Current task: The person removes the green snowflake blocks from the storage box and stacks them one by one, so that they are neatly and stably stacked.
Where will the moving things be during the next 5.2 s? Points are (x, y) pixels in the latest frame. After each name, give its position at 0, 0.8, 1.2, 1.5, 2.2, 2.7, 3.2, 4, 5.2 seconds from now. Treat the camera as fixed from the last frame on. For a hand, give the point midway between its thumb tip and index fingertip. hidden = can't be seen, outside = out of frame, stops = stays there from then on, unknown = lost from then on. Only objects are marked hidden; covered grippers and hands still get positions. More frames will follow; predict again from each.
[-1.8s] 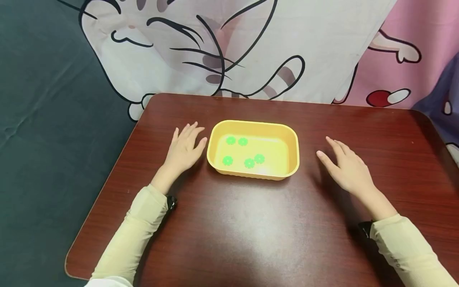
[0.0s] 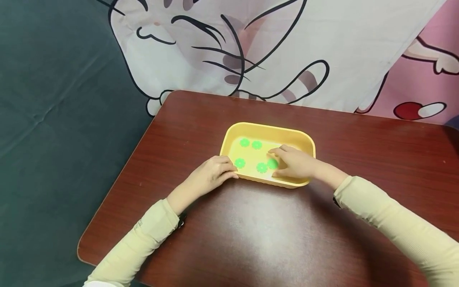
green snowflake block: (273, 164) (272, 165) (272, 165) (271, 166) (279, 160) (318, 156) (334, 170) (333, 176) (334, 175)
right hand: (271, 164) (271, 166) (270, 166) (269, 169) (278, 162) (316, 160) (333, 174) (330, 178) (277, 156)

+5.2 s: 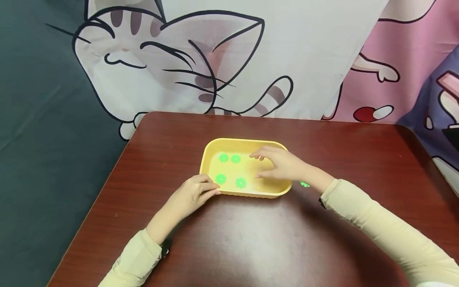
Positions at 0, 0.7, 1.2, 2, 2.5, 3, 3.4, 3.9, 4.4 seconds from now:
green snowflake block: (241, 183) (241, 183) (241, 183) (241, 183) (243, 181) (251, 172) (275, 158) (305, 167) (307, 180)
right hand: (253, 167) (239, 183) (238, 184) (238, 186) (240, 184) (250, 175) (275, 159) (304, 171) (307, 182)

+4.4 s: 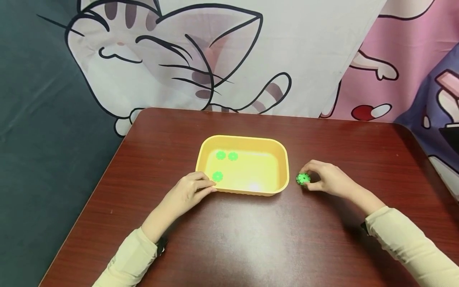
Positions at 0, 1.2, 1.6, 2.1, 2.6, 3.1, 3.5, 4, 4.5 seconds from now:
right hand: (304, 181) (302, 181) (303, 176) (292, 159) (246, 160) (219, 174) (215, 178) stops

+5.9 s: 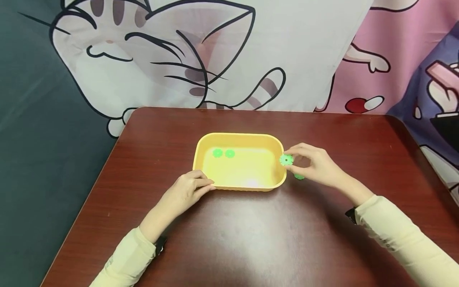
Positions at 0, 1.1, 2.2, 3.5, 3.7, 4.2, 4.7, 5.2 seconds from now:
green snowflake block: (287, 160) (301, 172) (298, 175) stops
right hand: (286, 163) (301, 175) (299, 169) (232, 145) (220, 148) (213, 154) (213, 157) (211, 159)

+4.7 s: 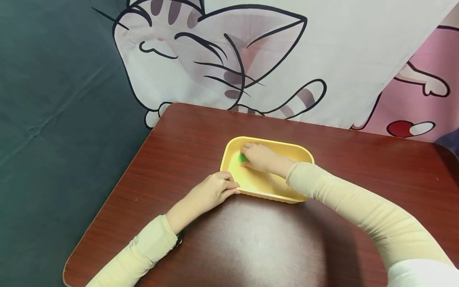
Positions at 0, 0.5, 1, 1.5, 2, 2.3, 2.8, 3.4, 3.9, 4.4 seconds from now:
green snowflake block: (243, 158) (242, 159) (242, 161) (245, 159) (257, 155) (285, 157) (328, 167) (332, 188) stops
right hand: (241, 160) (239, 162) (239, 163) (243, 160) (255, 157) (283, 159) (326, 170) (331, 190) (330, 192) (334, 186)

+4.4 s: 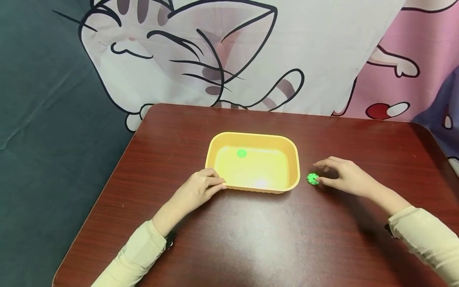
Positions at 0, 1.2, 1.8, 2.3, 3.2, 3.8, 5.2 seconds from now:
green snowflake block: (242, 153) (242, 153) (242, 153) (241, 155) (245, 162) (260, 157) (314, 178)
right hand: (317, 174) (263, 149) (242, 151) (240, 158) (243, 163) (259, 160) (313, 180)

